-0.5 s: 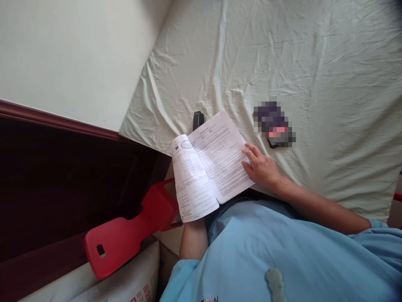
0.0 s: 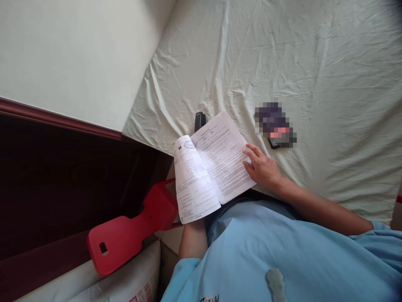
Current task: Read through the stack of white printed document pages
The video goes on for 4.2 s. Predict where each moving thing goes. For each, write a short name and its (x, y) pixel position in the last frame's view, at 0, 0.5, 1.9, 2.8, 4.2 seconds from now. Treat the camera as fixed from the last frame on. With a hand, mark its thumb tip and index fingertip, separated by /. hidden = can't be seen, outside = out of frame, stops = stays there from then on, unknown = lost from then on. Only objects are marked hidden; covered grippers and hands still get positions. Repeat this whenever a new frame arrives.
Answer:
stack of white printed pages: (215, 166) hidden (232, 172) (214, 160) (227, 162)
right hand: (246, 162)/(242, 153) (246, 161)/(240, 158) (246, 157)/(240, 162) (242, 170)/(237, 172) (244, 151)/(242, 156)

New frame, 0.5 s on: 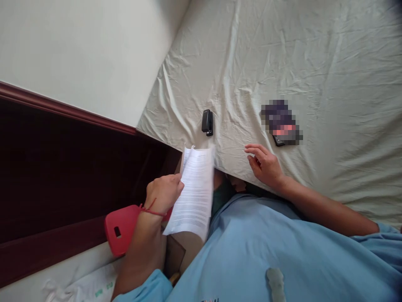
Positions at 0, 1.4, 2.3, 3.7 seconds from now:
stack of white printed pages: hidden (235, 167) (219, 154) (231, 157)
right hand: (250, 157)/(243, 153) (250, 153)/(244, 158) (245, 164)/(240, 167) (248, 147)/(246, 152)

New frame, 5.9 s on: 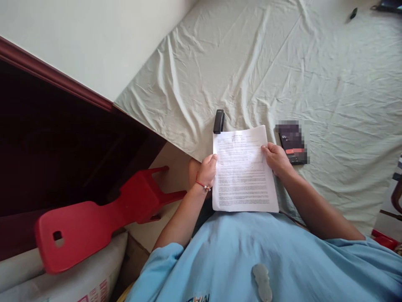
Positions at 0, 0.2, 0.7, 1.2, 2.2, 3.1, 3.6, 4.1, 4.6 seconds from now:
stack of white printed pages: (243, 170) (242, 169) (240, 171) (238, 178) (231, 152) (231, 143) stops
left hand: (221, 153)/(220, 160) (221, 151)/(220, 158) (221, 152)/(219, 158) (214, 161)/(218, 166) (206, 160)/(210, 160) unknown
right hand: (261, 146)/(264, 154) (264, 142)/(267, 129) (230, 138)/(212, 132) (238, 140)/(231, 125) (254, 145)/(257, 153) (255, 149)/(258, 153) stops

